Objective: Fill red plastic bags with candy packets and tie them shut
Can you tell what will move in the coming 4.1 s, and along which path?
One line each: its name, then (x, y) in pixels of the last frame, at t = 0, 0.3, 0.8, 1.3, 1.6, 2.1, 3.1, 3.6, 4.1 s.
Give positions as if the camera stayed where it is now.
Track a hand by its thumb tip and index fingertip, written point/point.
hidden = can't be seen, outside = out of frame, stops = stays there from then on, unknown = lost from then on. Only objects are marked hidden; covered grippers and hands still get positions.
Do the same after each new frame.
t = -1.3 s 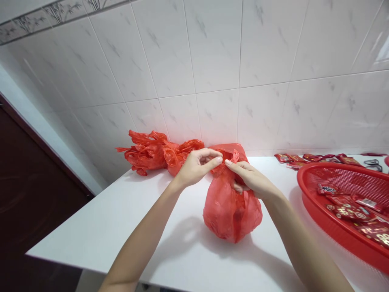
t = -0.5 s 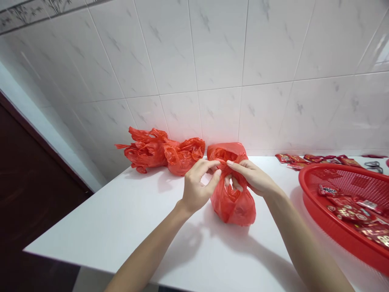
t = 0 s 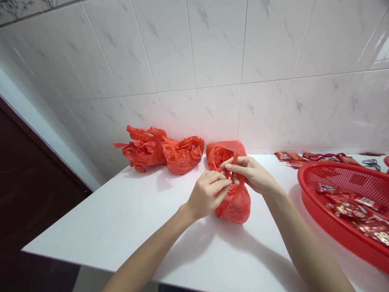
filled red plastic bag: (235, 203) (231, 200) (231, 207) (224, 192) (214, 173) (219, 186) (223, 227) hidden hidden
left hand: (227, 184)/(234, 186) (219, 173)/(221, 171) (225, 168)/(230, 176) (216, 158)/(216, 160) (188, 148)/(186, 152) (199, 152)/(198, 155) (229, 190)/(223, 197) unknown
right hand: (225, 165)/(223, 170) (221, 171)/(221, 173) (227, 165)/(222, 172) (234, 159)/(223, 159) (251, 150)/(244, 155) (243, 151)/(233, 157) (223, 172)/(225, 186) (246, 172)/(238, 171) (235, 195)/(231, 182)

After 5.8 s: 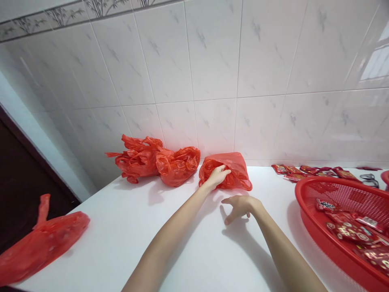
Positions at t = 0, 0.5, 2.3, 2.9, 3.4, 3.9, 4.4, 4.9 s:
empty red plastic bag: hidden (220, 183) hidden (191, 229) (190, 233) (192, 236) (200, 218) (219, 208)
red plastic bag stuffed with spare bags: (227, 170) (229, 170) (234, 178) (228, 175) (230, 174) (224, 170) stops
crumpled red plastic bag: hidden hidden (266, 245) (237, 178) (247, 178) (237, 173) hidden hidden
left hand: (230, 171)/(230, 167) (218, 175)/(218, 171) unknown
right hand: (228, 228)/(221, 200) (232, 190)/(235, 176) (246, 237)/(236, 207) (238, 179)/(244, 172) (234, 193)/(235, 184) (237, 178)/(231, 175) (214, 213)/(217, 222) (232, 196)/(231, 204)

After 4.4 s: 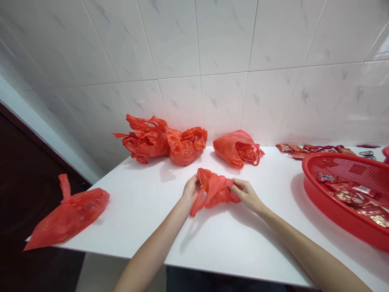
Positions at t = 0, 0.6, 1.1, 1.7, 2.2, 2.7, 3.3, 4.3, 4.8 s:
empty red plastic bag: (214, 189) (231, 180) (216, 188) (234, 182) (229, 180) (217, 188) (217, 190) (223, 188) (229, 190)
right hand: (227, 183)/(229, 192) (244, 168)/(241, 177) (237, 191)/(245, 191) (261, 169)/(263, 162) (242, 182)/(232, 183) (236, 200)/(241, 206) (232, 204)/(233, 207) (240, 193)/(245, 202) (249, 197)/(249, 194)

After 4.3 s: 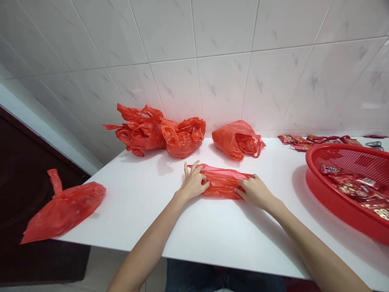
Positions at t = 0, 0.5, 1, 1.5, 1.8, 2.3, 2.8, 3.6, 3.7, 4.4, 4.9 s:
empty red plastic bag: (222, 182) (227, 183) (229, 189) (226, 192) (225, 188) (229, 187) (228, 186) (227, 191) (226, 186) (229, 187) (228, 180)
left hand: (208, 182)/(204, 188) (207, 185)/(211, 185) (219, 190)/(224, 195) (217, 201)/(215, 183) (214, 192)/(217, 185) (205, 182)/(213, 170) (207, 173)/(215, 171) (216, 202)/(217, 186) (216, 199)/(215, 183) (207, 194)/(216, 181) (213, 184)/(221, 184)
right hand: (239, 187)/(244, 196) (248, 191)/(248, 188) (246, 187)/(244, 190) (240, 203)/(238, 190) (242, 194)/(238, 191) (238, 195)/(237, 187) (237, 196)/(237, 188) (240, 200)/(234, 181) (238, 193)/(231, 181) (244, 199)/(242, 185) (238, 189)/(237, 178)

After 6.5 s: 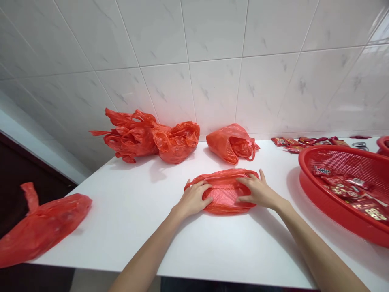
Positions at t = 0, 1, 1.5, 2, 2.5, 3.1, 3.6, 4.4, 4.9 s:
empty red plastic bag: (224, 192) (224, 189) (227, 193) (227, 194) (226, 191) (226, 192) (229, 189) (229, 185) (230, 185)
left hand: (211, 197)/(213, 188) (207, 192)/(214, 187) (212, 199)/(214, 187) (214, 201)/(215, 192) (213, 194)/(214, 192) (213, 196)/(214, 190) (212, 195)/(219, 194) (204, 182)/(208, 178) (188, 170)/(191, 168)
right hand: (238, 198)/(233, 183) (247, 187)/(239, 187) (242, 203)/(237, 183) (244, 203)/(239, 182) (238, 198)/(235, 186) (242, 200)/(236, 181) (241, 192)/(239, 183) (245, 177)/(246, 182) (253, 172)/(252, 177)

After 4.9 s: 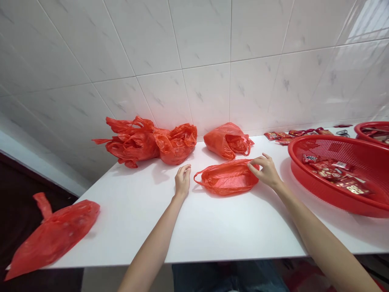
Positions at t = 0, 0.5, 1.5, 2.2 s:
left hand: (189, 168)/(192, 166) (186, 166)/(188, 167) (192, 161)/(192, 167) (192, 162)/(192, 169)
right hand: (248, 164)/(248, 169) (257, 157)/(254, 158) (255, 157)/(253, 166) (254, 158)/(253, 167)

